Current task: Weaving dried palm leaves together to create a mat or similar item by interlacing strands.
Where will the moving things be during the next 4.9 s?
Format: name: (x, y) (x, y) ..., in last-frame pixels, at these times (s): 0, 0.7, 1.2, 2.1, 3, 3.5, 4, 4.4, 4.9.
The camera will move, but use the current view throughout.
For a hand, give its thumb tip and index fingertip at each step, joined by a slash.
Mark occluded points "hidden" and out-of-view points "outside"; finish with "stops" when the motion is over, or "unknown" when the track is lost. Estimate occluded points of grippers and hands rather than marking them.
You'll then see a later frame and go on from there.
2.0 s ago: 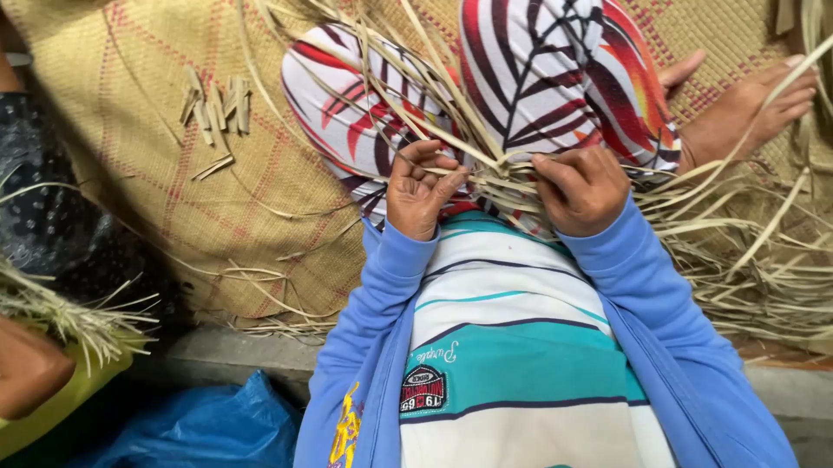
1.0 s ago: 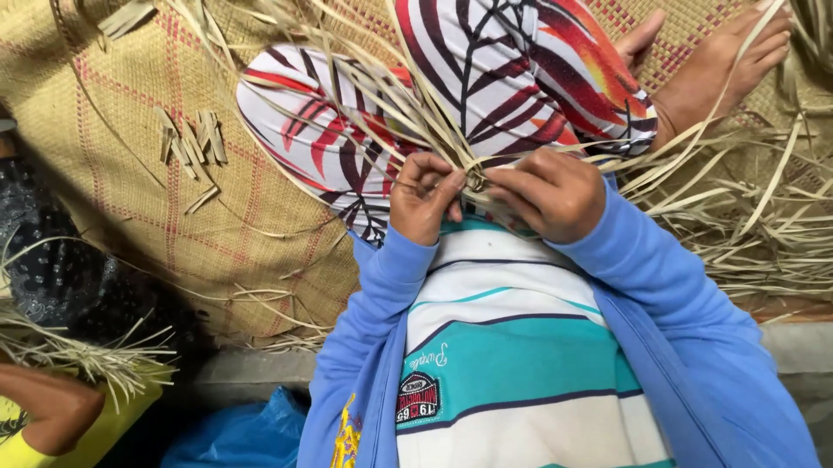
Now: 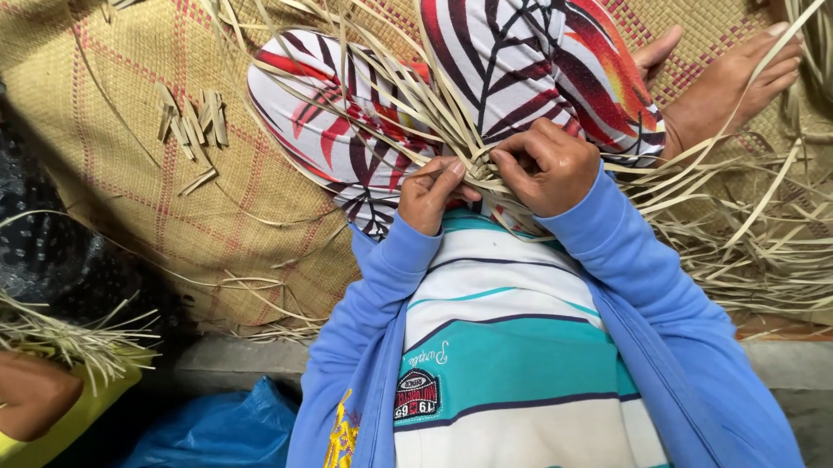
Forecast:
palm leaf weaving with long loose strands: (478, 166) (468, 167) (466, 158) (489, 147) (482, 137) (458, 133) (478, 130) (480, 125) (492, 119)
left hand: (457, 167)/(466, 162) (464, 165)/(460, 168) (446, 157)/(457, 159) (428, 201)/(425, 215) (467, 150)/(468, 142) (468, 144)/(467, 138) (481, 147)/(469, 133) (458, 118)/(465, 123) (477, 132)/(473, 122)
right hand: (497, 148)/(503, 152) (582, 120)/(591, 115) (731, 28)/(740, 33) (487, 157)/(489, 151) (485, 168)/(488, 155) (431, 108)/(440, 87) (481, 141)/(529, 54) (496, 154)/(493, 143) (503, 149)/(494, 140)

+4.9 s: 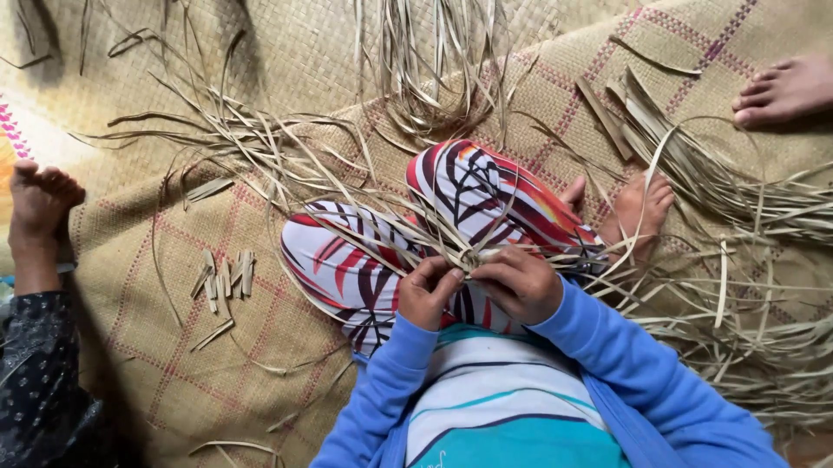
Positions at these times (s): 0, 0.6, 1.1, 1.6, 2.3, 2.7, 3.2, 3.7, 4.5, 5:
right hand: (478, 279)/(469, 272) (474, 255)/(463, 252) (470, 259)/(455, 249) (467, 256)/(464, 259) (473, 281)/(474, 269) (473, 258)/(465, 247) (473, 260)/(472, 253) (460, 268)/(454, 261) (456, 279)/(463, 254) (455, 271)/(458, 249)

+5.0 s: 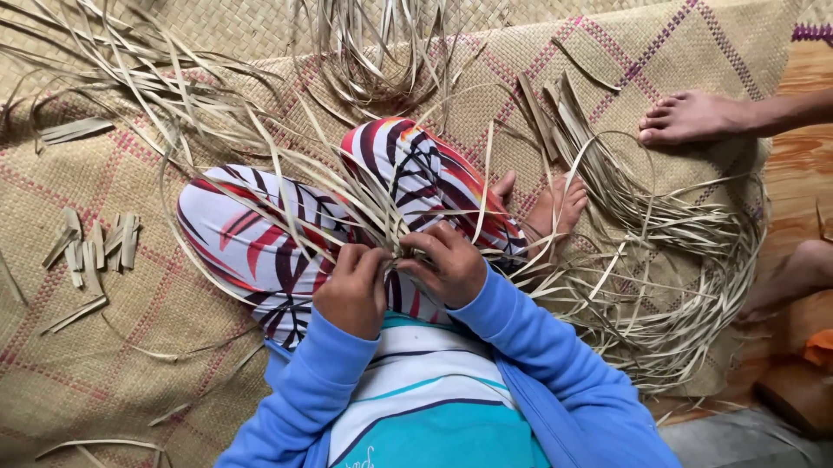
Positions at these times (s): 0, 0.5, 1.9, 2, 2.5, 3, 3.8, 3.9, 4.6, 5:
left hand: (386, 258)/(387, 259) (384, 258)/(389, 251) (403, 263)/(392, 259) (404, 264)/(398, 257) (411, 262)/(402, 253) (413, 261)/(404, 255) (409, 265)/(402, 258) (409, 265)/(403, 261) (398, 271)/(382, 237) (398, 266)/(398, 257)
right hand: (395, 263)/(400, 240) (394, 266)/(401, 242) (408, 259)/(401, 245) (411, 257)/(405, 242) (408, 260)/(402, 248) (401, 256)/(403, 246) (414, 249)/(416, 247) (414, 251)/(416, 250) (409, 260)/(413, 251) (414, 252)/(413, 245)

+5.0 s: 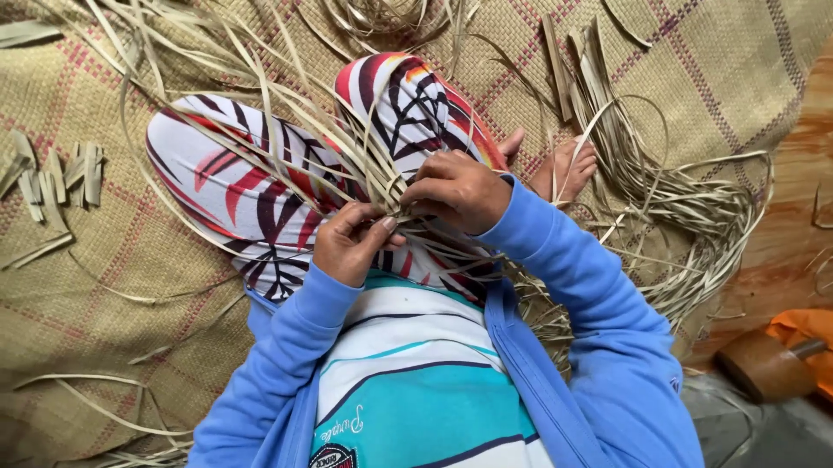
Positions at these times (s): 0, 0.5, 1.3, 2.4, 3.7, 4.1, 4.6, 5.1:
palm leaf weaving with long loose strands: (394, 209) (392, 205) (391, 202) (394, 206) (388, 200) (390, 202) (393, 207) (398, 186)
left hand: (388, 222)/(388, 212) (381, 221)/(380, 213) (385, 216)/(379, 210) (383, 215)/(376, 215) (388, 211)/(382, 198) (389, 202)/(386, 196) (375, 205)/(373, 209) (371, 192)/(369, 190)
right hand: (408, 207)/(408, 199) (399, 195)/(406, 189) (400, 198)/(406, 186) (406, 202)/(422, 200) (401, 204)/(398, 195) (399, 207)/(398, 193) (406, 234)/(400, 226) (427, 207)/(417, 207)

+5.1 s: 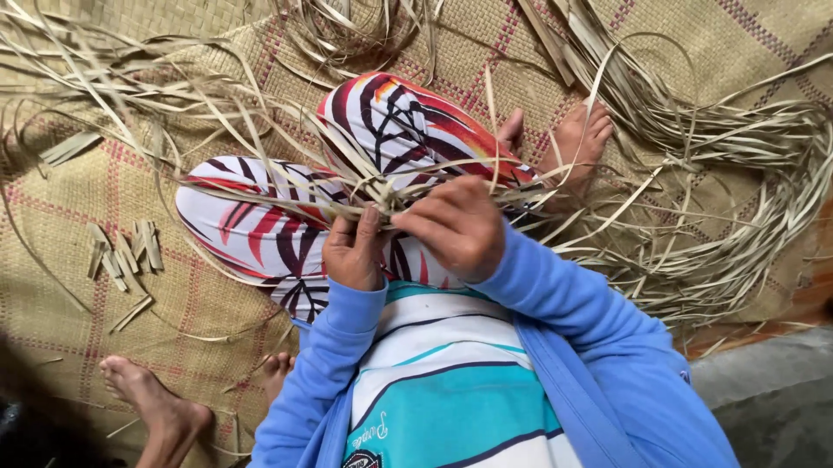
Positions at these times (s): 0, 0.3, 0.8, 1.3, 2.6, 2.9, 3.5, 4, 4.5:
left hand: (369, 211)/(368, 208) (365, 220)/(369, 220) (363, 212)/(365, 218) (375, 212)/(377, 224) (381, 219)/(383, 218) (380, 217)/(383, 220) (389, 218)/(387, 218) (384, 220)/(386, 221) (383, 214)/(385, 226)
right hand: (400, 224)/(394, 224) (396, 211)/(392, 206) (399, 212)/(397, 209) (399, 212)/(399, 211) (392, 197)/(381, 196) (380, 216)/(384, 212) (386, 211)/(388, 209) (391, 212)/(395, 212) (397, 222)/(401, 222)

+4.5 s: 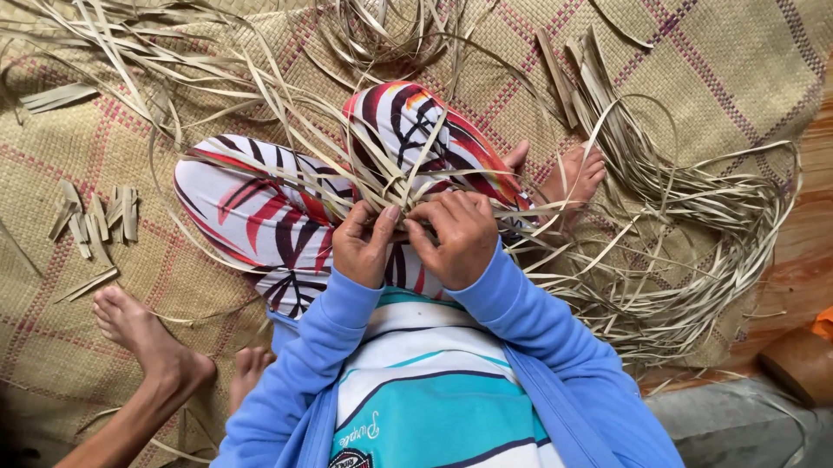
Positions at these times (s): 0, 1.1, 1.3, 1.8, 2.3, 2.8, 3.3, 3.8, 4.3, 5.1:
palm leaf weaving with long loose strands: (398, 204) (401, 208) (401, 211) (406, 206) (413, 209) (415, 207) (410, 204) (416, 204) (414, 204) (405, 197)
left hand: (394, 207)/(393, 220) (402, 216)/(399, 224) (403, 217)/(402, 224) (412, 215)/(411, 221) (411, 213)/(411, 217) (410, 213)/(412, 218) (412, 214)/(411, 220) (412, 214)/(409, 213) (410, 212)/(407, 215) (405, 212)/(399, 217)
right hand: (409, 216)/(413, 216) (406, 211)/(419, 213) (407, 215)/(402, 209) (415, 206)/(418, 209) (415, 219)/(416, 214) (418, 216)/(424, 210) (416, 209)/(417, 208) (426, 207)/(429, 213) (424, 205)/(425, 208) (428, 170)/(408, 171)

